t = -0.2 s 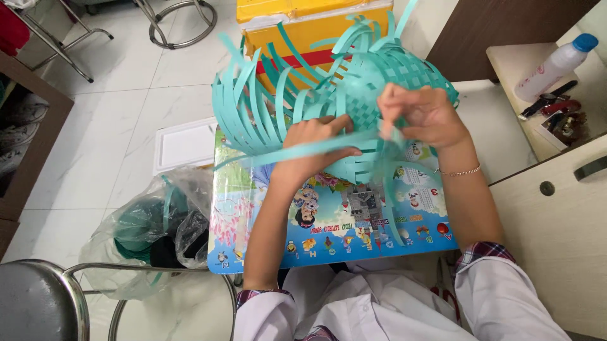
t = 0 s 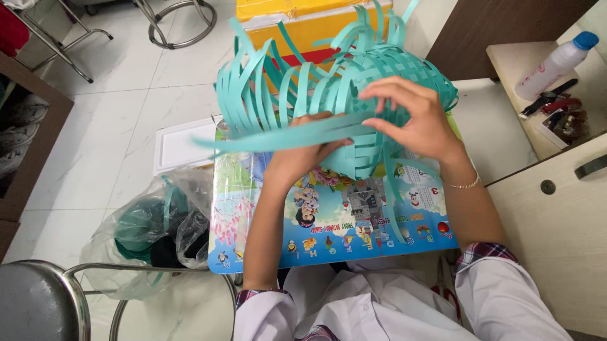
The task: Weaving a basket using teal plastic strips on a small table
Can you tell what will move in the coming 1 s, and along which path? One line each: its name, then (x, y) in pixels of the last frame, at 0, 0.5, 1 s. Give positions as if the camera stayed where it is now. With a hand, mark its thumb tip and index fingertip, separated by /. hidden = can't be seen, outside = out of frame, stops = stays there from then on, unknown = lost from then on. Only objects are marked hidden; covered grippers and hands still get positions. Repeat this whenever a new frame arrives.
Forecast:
partly woven teal plastic basket: (353, 102) (359, 99) (366, 104)
left hand: (353, 140)/(348, 120) (344, 137)/(348, 119) (327, 135)/(335, 133)
right hand: (367, 121)/(360, 96) (360, 147)/(359, 135) (401, 181)/(408, 184)

